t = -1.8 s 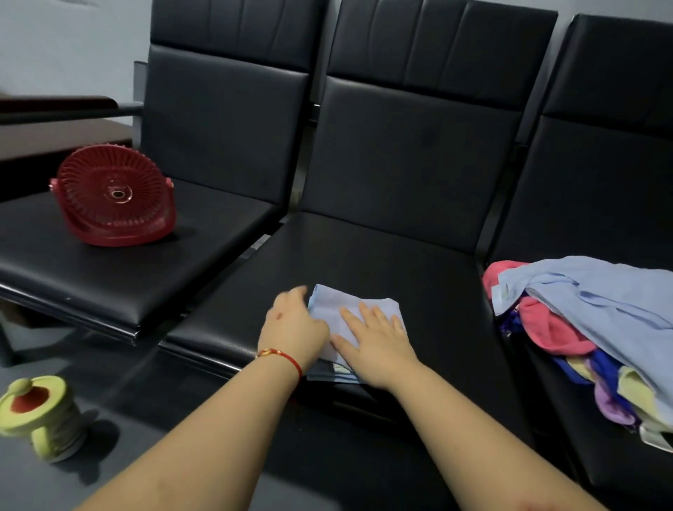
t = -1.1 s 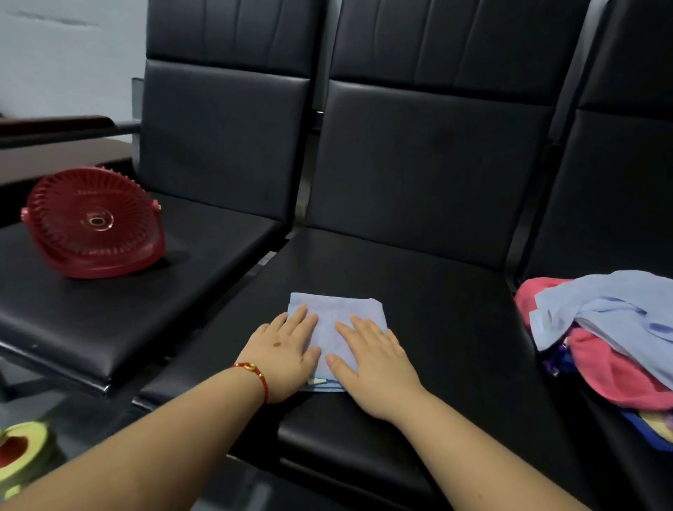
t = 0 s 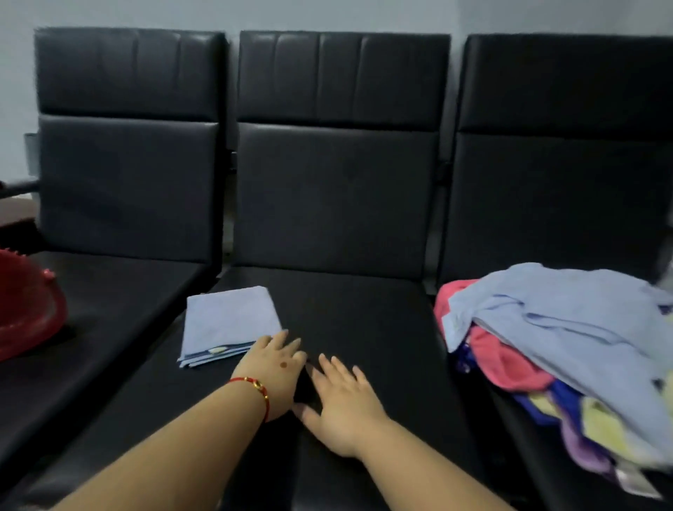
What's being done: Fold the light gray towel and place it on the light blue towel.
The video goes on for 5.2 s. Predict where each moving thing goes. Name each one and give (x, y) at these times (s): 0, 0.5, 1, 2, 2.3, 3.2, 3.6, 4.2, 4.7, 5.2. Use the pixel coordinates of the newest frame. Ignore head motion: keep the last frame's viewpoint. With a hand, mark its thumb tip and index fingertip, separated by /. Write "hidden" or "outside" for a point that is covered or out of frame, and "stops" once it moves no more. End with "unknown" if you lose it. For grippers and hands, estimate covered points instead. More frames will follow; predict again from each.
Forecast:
pale gray-blue towel: (563, 306) (563, 306) (565, 311) (630, 309) outside (467, 268) (378, 459) outside outside outside
left hand: (300, 382)/(310, 342) (572, 385)/(577, 345) (565, 332)/(555, 302) (646, 255)/(659, 266) outside (451, 35)/(525, 54) (245, 440)/(254, 460) (298, 422)/(354, 457) outside (258, 453)/(272, 439)
right hand: (296, 399)/(310, 355) (608, 365)/(619, 331) (634, 338)/(626, 333) outside outside (566, 456)/(577, 444) unknown

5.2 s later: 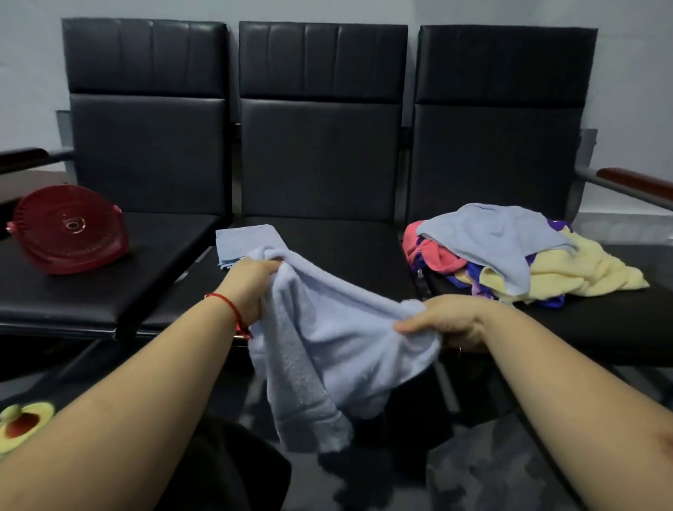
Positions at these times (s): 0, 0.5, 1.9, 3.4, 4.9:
pale gray-blue towel: (331, 339) (342, 352) (328, 385) (328, 329) (320, 287)
left hand: (284, 264)/(291, 256) (247, 261)/(261, 271) (225, 325)/(234, 306) (288, 289)/(261, 262) (262, 298)/(231, 296)
right hand: (390, 343)/(392, 338) (429, 272)/(429, 273) (445, 343)/(435, 330) (363, 283)/(376, 255) (374, 298)/(393, 275)

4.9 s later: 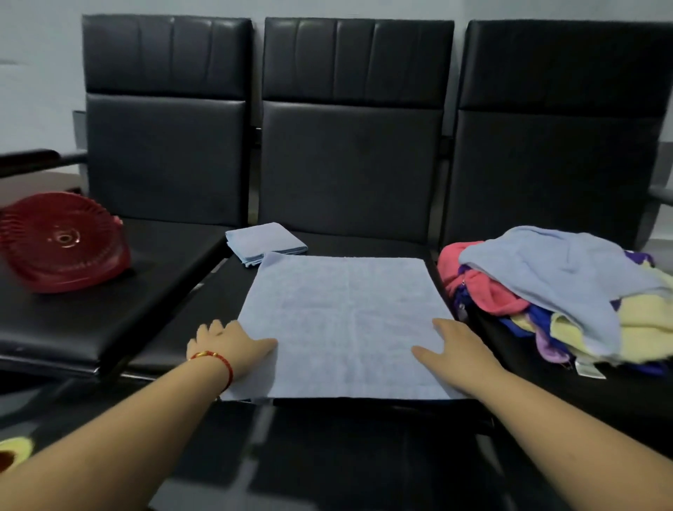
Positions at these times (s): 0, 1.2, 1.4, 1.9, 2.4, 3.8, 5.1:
pale gray-blue towel: (345, 327) (350, 322) (346, 325) (350, 326) (348, 327) (349, 382) (349, 366)
left hand: (273, 338)/(237, 331) (223, 335)/(231, 338) (226, 371)/(221, 378) (234, 357)/(231, 367) (228, 366)/(225, 373) (191, 313)/(200, 290) (225, 281)/(230, 264)
right hand: (411, 346)/(434, 316) (473, 329)/(479, 328) (467, 362)/(472, 363) (468, 357)/(472, 362) (471, 357)/(480, 363) (489, 312)/(492, 304) (453, 282)/(454, 278)

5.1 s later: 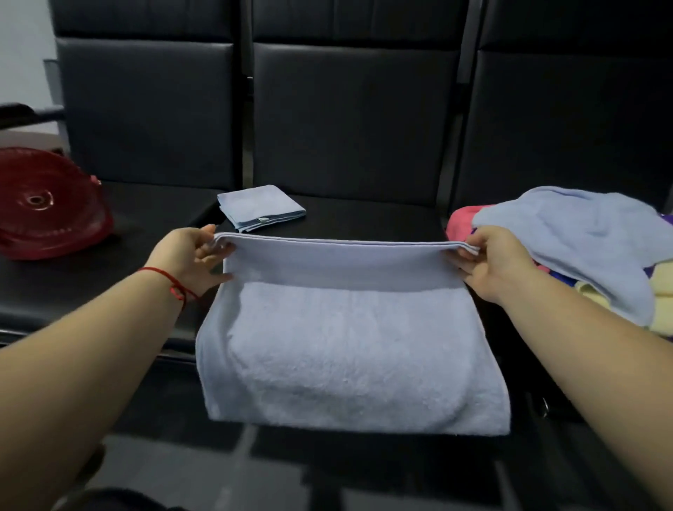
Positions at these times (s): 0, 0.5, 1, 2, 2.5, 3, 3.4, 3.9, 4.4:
pale gray-blue towel: (349, 335) (347, 307) (349, 312) (346, 323) (342, 327) (342, 325) (305, 322) (268, 320) (273, 327)
left hand: (212, 244)/(219, 226) (234, 216)/(238, 204) (209, 255)/(222, 243) (186, 291)/(189, 276) (195, 371)/(196, 376) (219, 351)/(212, 346) (218, 329)/(221, 338) (222, 304)/(224, 331) (215, 315)/(209, 323)
right hand: (466, 244)/(467, 240) (446, 213)/(446, 209) (481, 259)/(478, 252) (491, 280)/(494, 275) (471, 345)/(478, 351) (473, 327)/(459, 319) (386, 247)/(386, 236) (201, 331)/(192, 329) (315, 321)/(335, 328)

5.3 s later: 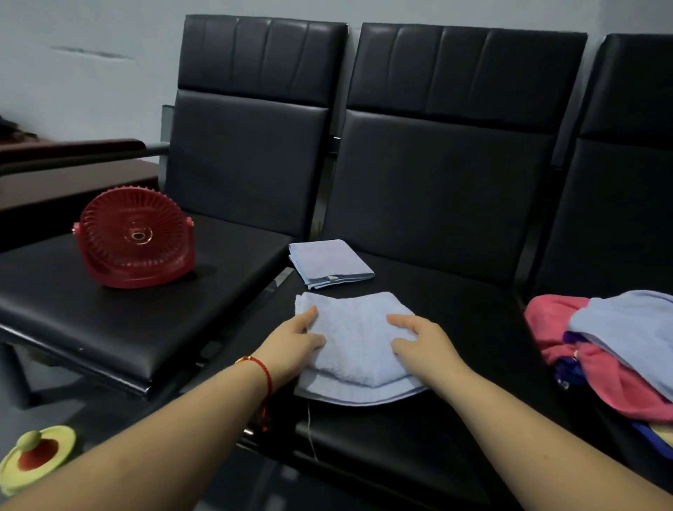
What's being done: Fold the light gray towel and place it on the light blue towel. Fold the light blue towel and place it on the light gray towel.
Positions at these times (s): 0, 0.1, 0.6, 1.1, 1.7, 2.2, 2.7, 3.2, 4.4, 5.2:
pale gray-blue towel: (355, 345) (349, 320) (330, 247) (331, 265) (338, 266) stops
light blue towel: (634, 332) (634, 332) (634, 332) (634, 332) (634, 332) (634, 332) (605, 330) (645, 334) (570, 349) (549, 352)
left hand: (323, 336)/(315, 304) (320, 314)/(310, 285) (308, 245)/(294, 228) (311, 266)/(307, 245) (422, 327)/(415, 295) outside/(668, 400) outside outside (451, 427)/(471, 444) (586, 464)/(607, 458)
right hand: (398, 340)/(387, 313) (389, 315)/(380, 290) (360, 241)/(349, 226) (362, 267)/(361, 253) (466, 354)/(473, 323) outside outside outside (569, 466)/(551, 462) (669, 413)/(616, 414)

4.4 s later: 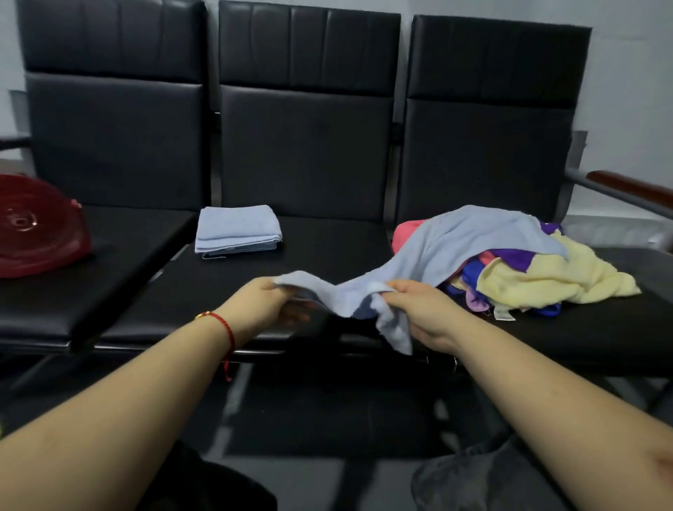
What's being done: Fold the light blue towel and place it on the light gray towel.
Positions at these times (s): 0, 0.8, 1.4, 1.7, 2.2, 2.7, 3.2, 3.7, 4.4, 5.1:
light blue towel: (426, 258) (427, 262) (406, 304) (387, 294) (353, 324) (322, 351) (324, 363) (322, 356) (329, 362) (339, 342)
left hand: (305, 293)/(317, 299) (375, 288)/(393, 286) (390, 292)/(389, 300) (380, 286)/(379, 290) (326, 305)/(325, 298) (258, 297)/(246, 292) (209, 299)/(212, 311) (196, 292)/(219, 284) (209, 300)/(226, 277) (189, 267)/(191, 274)
right hand: (377, 298)/(366, 298) (433, 259)/(418, 273) (370, 329)/(365, 337) (385, 278)/(369, 285) (368, 278)/(357, 290) (389, 333)/(382, 330) (414, 307)/(412, 283) (442, 308)/(419, 291) (452, 305)/(435, 288) (447, 286)/(431, 288)

